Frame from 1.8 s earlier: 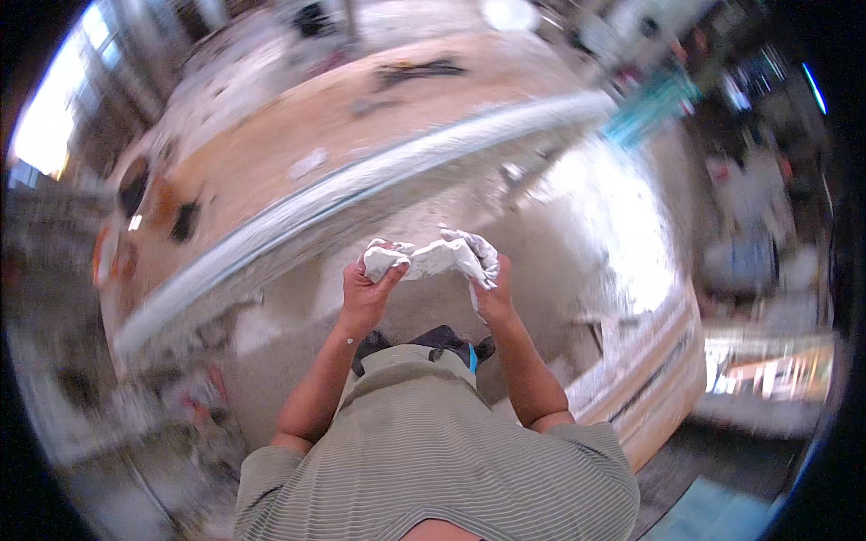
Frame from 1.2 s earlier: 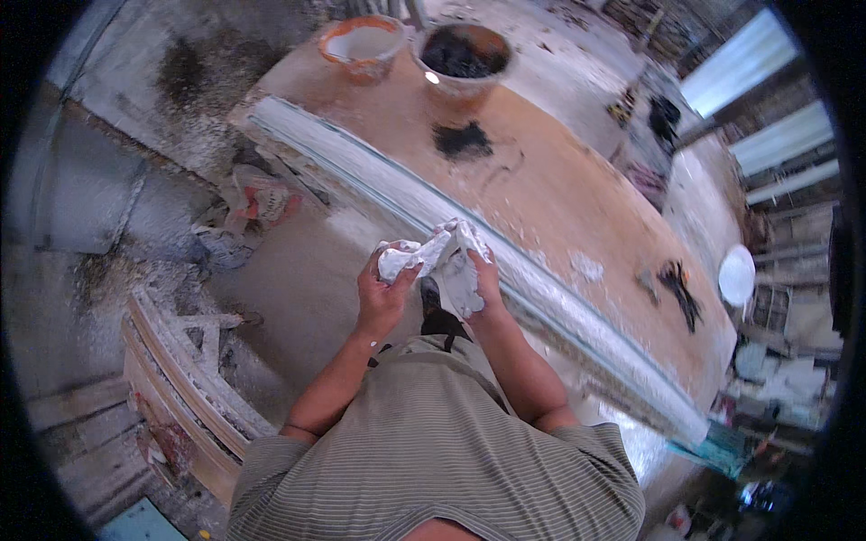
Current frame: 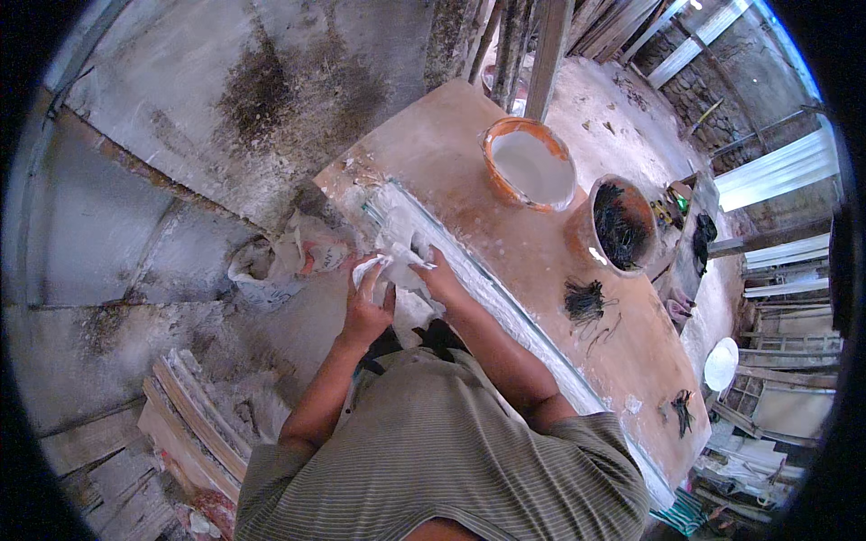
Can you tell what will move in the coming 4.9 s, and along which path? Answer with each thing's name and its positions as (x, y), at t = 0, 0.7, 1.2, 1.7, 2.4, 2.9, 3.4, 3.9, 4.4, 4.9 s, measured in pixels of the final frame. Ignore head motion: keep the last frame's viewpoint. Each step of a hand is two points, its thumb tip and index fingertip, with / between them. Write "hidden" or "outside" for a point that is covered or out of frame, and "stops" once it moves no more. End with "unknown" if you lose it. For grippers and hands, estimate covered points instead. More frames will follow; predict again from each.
curved plaster-coated scraper: (387, 252) (368, 259) (337, 249) (383, 189) (396, 194) (445, 255) (531, 325) (586, 390) (625, 438) (648, 466)
left hand: (390, 290)/(385, 261) (352, 248)/(355, 237) (324, 236)/(322, 229) (375, 208)/(369, 198) (385, 206)/(382, 203) (430, 267)/(428, 261) (522, 337)/(517, 328) (583, 401)/(579, 392) (622, 447)/(618, 441) (645, 473)/(641, 468)
right hand: (405, 261)/(413, 248) (388, 293)/(385, 276) (351, 273)/(350, 262) (391, 192)/(409, 178) (409, 200)/(412, 192) (455, 254)/(458, 245) (540, 328)/(539, 318) (593, 386)/(590, 379) (629, 436)/(628, 429) (651, 464)/(651, 458)

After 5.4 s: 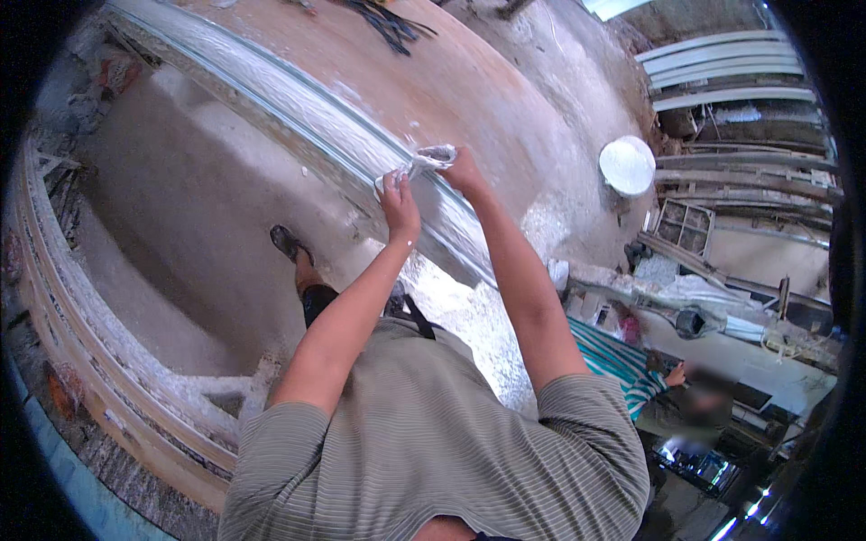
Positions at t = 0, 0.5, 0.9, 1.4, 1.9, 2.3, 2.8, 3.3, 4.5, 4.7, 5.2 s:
curved plaster-coated scraper: (411, 166) (509, 251) (513, 254) (467, 219) (454, 206) (410, 129) (257, 19) (102, 69) hidden hidden hidden
left hand: (404, 178)/(399, 173) (494, 253)/(486, 246) (487, 252)/(481, 246) (435, 226)/(431, 214) (418, 204)/(421, 199) (382, 124)/(396, 123) (250, 37)/(267, 33) (91, 89)/(103, 76) unknown
right hand: (427, 164)/(424, 157) (509, 240)/(505, 231) (520, 250)/(522, 237) (498, 289)/(501, 286) (493, 271)/(493, 254) (440, 142)/(439, 137) (287, 71)/(287, 65) (236, 78)/(241, 74) (133, 20)/(138, 17) (124, 17)/(129, 15) unknown

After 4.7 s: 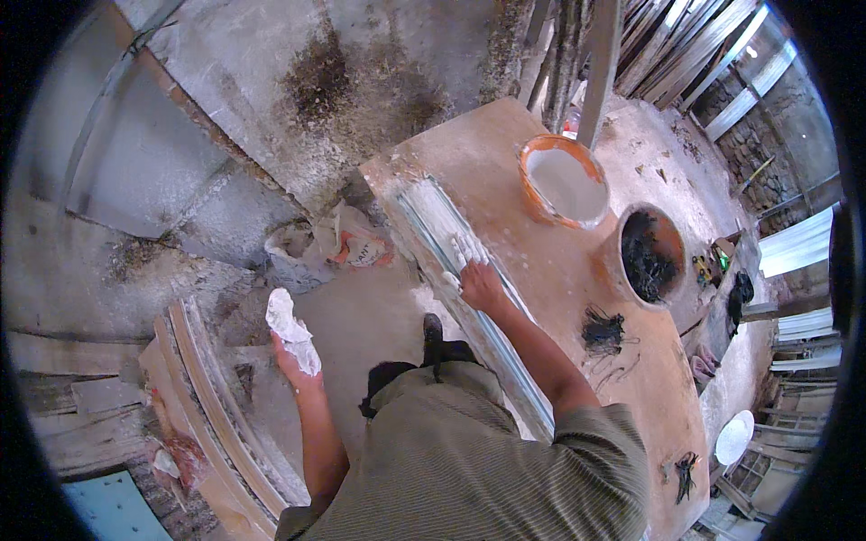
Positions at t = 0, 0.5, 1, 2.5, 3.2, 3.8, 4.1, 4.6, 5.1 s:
curved plaster-coated scraper: (281, 314) (330, 197) (436, 153) (484, 156) stops
orange bucket of white plaster: (563, 181) (563, 181) (563, 181) (555, 186) (562, 197) (559, 195) (553, 190) (557, 182) (551, 168)
left hand: (271, 331)/(280, 315) (309, 206)/(328, 202) (419, 145)/(430, 156) (506, 186)/(507, 189) (515, 194)/(515, 196) (514, 188)/(514, 193) (497, 172)/(493, 169) (376, 178)/(380, 179) (327, 201)/(336, 198)
right hand: (462, 283)/(467, 279) (425, 224)/(430, 216) (435, 227)/(438, 213) (542, 214)/(543, 210) (529, 243)/(531, 244) (524, 221)/(525, 219) (546, 174)/(545, 174) (520, 180)/(522, 178) (530, 163)/(529, 161)

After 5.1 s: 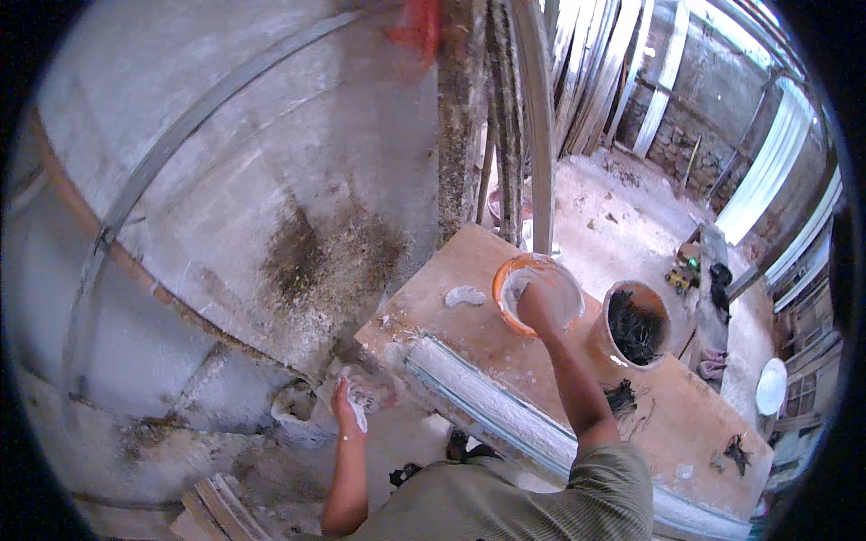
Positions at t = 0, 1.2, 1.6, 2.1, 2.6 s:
orange bucket of white plaster: (537, 295) (379, 422) (397, 419) (394, 411) (400, 401)
left hand: (341, 379)/(347, 371) (357, 432)/(381, 428) (360, 423)/(383, 417) (333, 420)/(354, 412) (331, 417)/(353, 406)
right hand: (517, 297)/(515, 294) (363, 473)/(358, 466) (393, 450)/(388, 440) (429, 355)/(421, 356) (428, 352)/(421, 350)

